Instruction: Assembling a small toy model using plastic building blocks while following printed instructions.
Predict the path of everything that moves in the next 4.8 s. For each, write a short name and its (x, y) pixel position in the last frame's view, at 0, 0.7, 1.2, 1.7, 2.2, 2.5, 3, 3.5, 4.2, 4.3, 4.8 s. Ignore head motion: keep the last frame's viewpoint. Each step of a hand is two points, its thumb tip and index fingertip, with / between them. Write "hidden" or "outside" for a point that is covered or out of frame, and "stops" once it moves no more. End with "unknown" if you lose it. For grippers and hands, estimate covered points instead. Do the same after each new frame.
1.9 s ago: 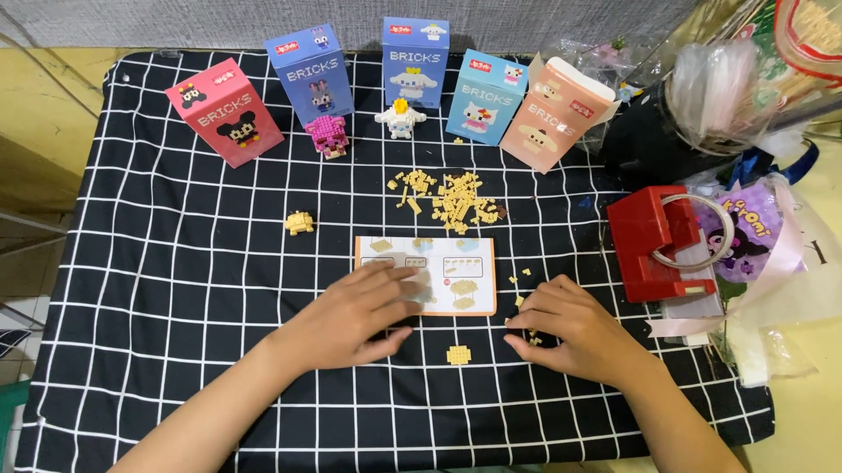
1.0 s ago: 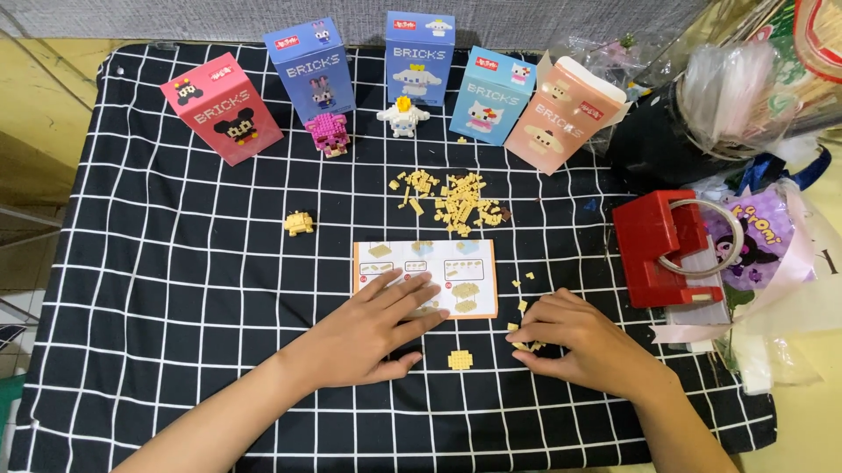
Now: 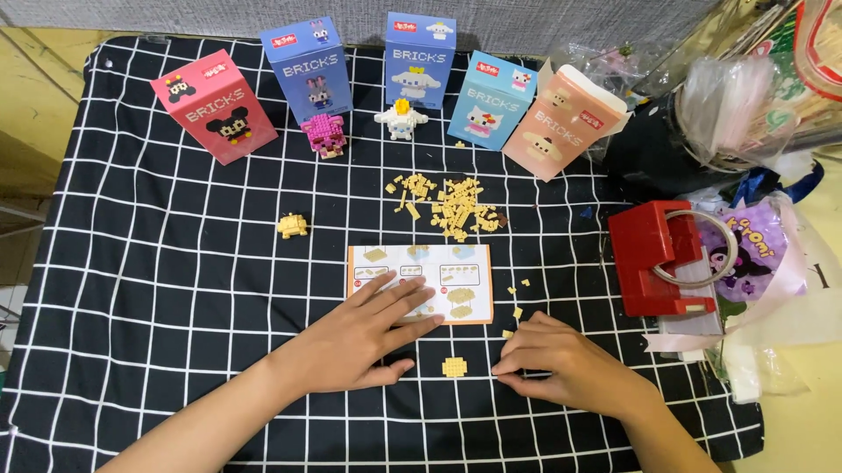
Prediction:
left hand: (414, 366)/(441, 321) (413, 368)/(440, 321) (412, 366)/(439, 318) (412, 364)/(439, 317) (413, 364)/(440, 316) (413, 363)/(440, 316) (413, 364)/(440, 317) (415, 363)/(437, 313) (427, 391)/(428, 365) stops
right hand: (501, 384)/(497, 384) (510, 397)/(492, 385) (508, 394)/(498, 378) (507, 397)/(501, 376) (515, 355)/(505, 345) (516, 346)/(507, 329) (523, 332)/(515, 318) (535, 336)/(529, 323) (528, 356)/(520, 341) stops

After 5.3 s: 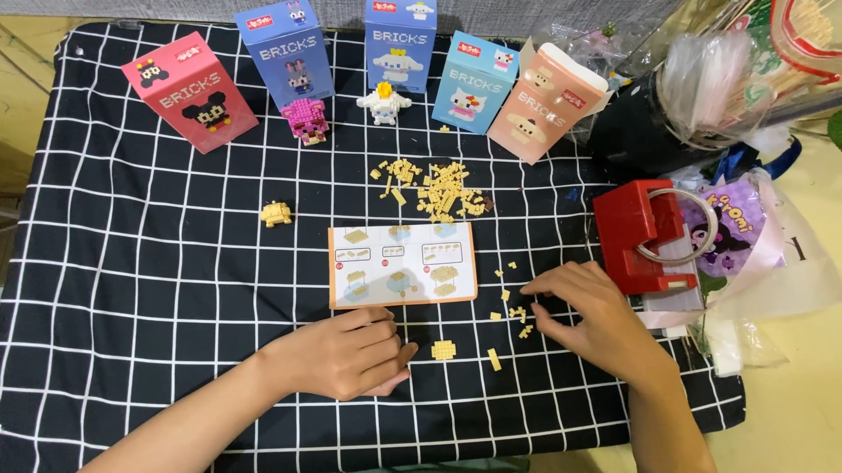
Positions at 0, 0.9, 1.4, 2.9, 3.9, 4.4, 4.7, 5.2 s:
small yellow brick: (518, 313) (515, 313) (514, 312) (520, 306) (516, 302) (474, 386) (469, 404) (460, 435)
left hand: (413, 372)/(411, 348) (413, 372)/(412, 348) (414, 372)/(412, 347) (414, 378)/(409, 357) (414, 389)/(411, 365) (439, 439)/(442, 409) (446, 462)/(455, 438) (452, 433)/(463, 428)
right hand: (529, 314)/(520, 296) (523, 327)/(519, 319) (524, 322)/(512, 304) (523, 319)/(527, 309) (517, 312)/(521, 307) (476, 397)/(479, 388) (446, 437)/(452, 438) (462, 435)/(463, 430)

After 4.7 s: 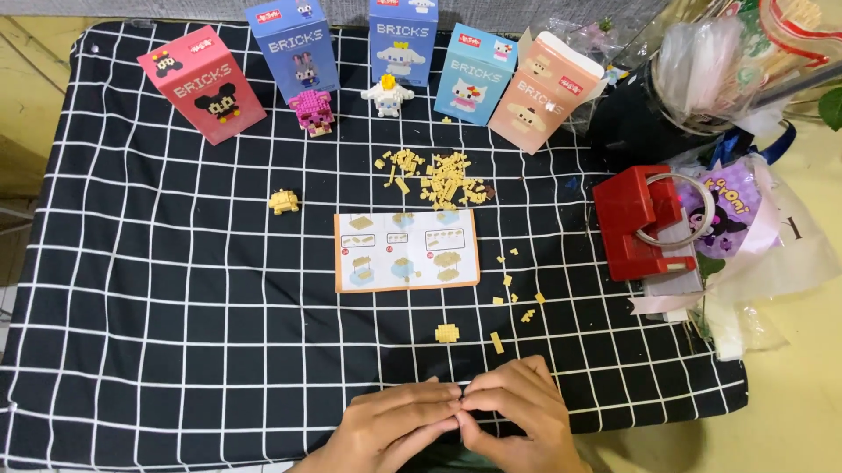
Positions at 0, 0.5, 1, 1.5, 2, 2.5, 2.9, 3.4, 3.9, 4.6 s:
small yellow brick: (474, 378) (466, 407) (471, 348) (458, 341) stops
left hand: (452, 431)/(461, 407) (458, 405)/(469, 400) (443, 369)/(449, 348) (439, 366)/(447, 341) (442, 365)/(446, 341) (442, 364)/(446, 340) (440, 366)/(449, 337) (434, 361)/(454, 334) (434, 362)/(454, 335) (440, 363)/(455, 335)
right hand: (452, 407)/(458, 408) (468, 408)/(469, 402) (477, 358)/(474, 349) (466, 347)/(461, 338) stops

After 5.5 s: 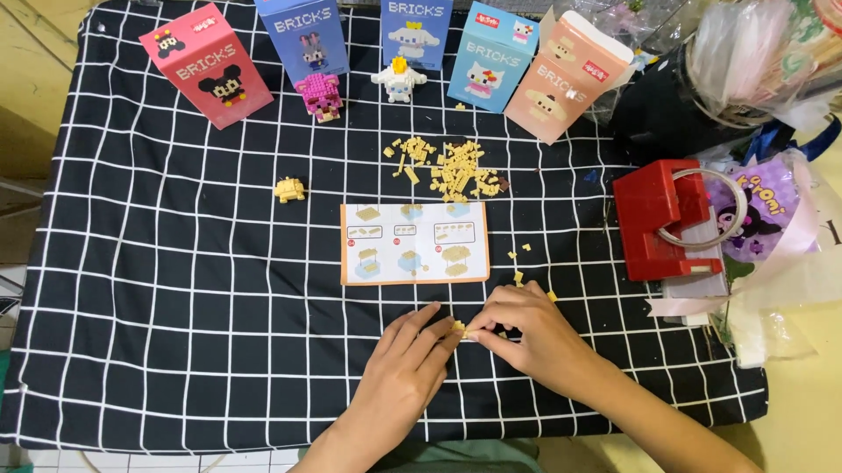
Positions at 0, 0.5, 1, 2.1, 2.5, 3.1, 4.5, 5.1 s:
left hand: (445, 355)/(460, 331) (454, 343)/(463, 310) (457, 346)/(464, 326) (451, 341)/(455, 327) (453, 340)/(455, 326) (454, 337)/(454, 326) (450, 342)/(449, 317) (442, 340)/(448, 310)
right hand: (470, 338)/(466, 338) (471, 340)/(469, 340) (470, 338)/(470, 338) (468, 326)/(478, 338) (464, 339)/(468, 337) (466, 342)/(468, 338) (468, 347)/(460, 324) (462, 349)/(454, 323)

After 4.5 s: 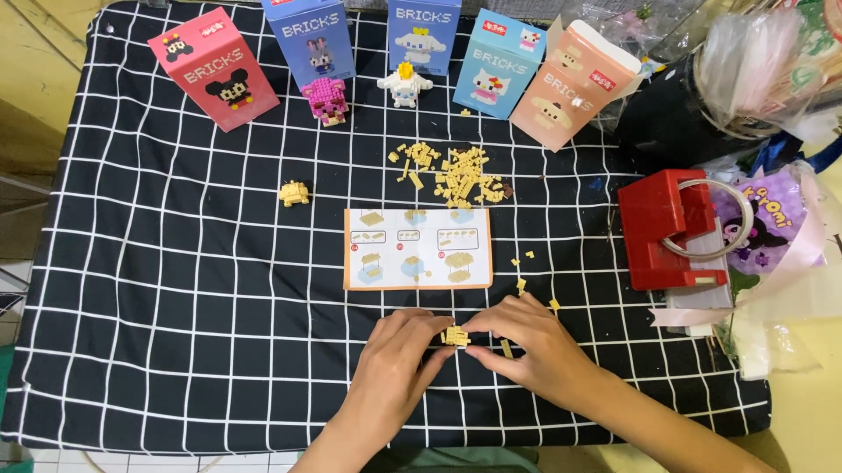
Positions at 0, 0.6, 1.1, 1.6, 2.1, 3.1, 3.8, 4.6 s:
left hand: (452, 350)/(451, 325) (443, 347)/(450, 318) (445, 348)/(456, 319) (450, 354)/(458, 321) (446, 356)/(459, 315) (458, 355)/(466, 322) stops

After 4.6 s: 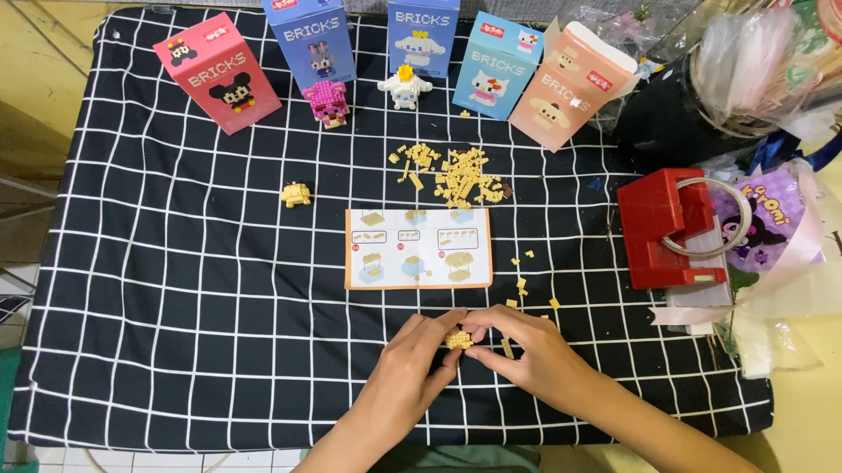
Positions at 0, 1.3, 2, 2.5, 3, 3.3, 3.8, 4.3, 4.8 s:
left hand: (458, 358)/(468, 314) (458, 357)/(469, 341) (459, 359)/(460, 354) (458, 357)/(465, 332) (458, 358)/(463, 332) (458, 359)/(463, 334) (456, 363)/(458, 332) (454, 359)/(457, 318) (454, 354)/(463, 321)
right hand: (470, 357)/(460, 330) (471, 358)/(465, 338) (480, 356)/(472, 349) (471, 359)/(466, 350) (472, 359)/(469, 336) (473, 357)/(470, 334) (491, 354)/(489, 329) (539, 342)/(537, 313) (538, 344)/(537, 315)

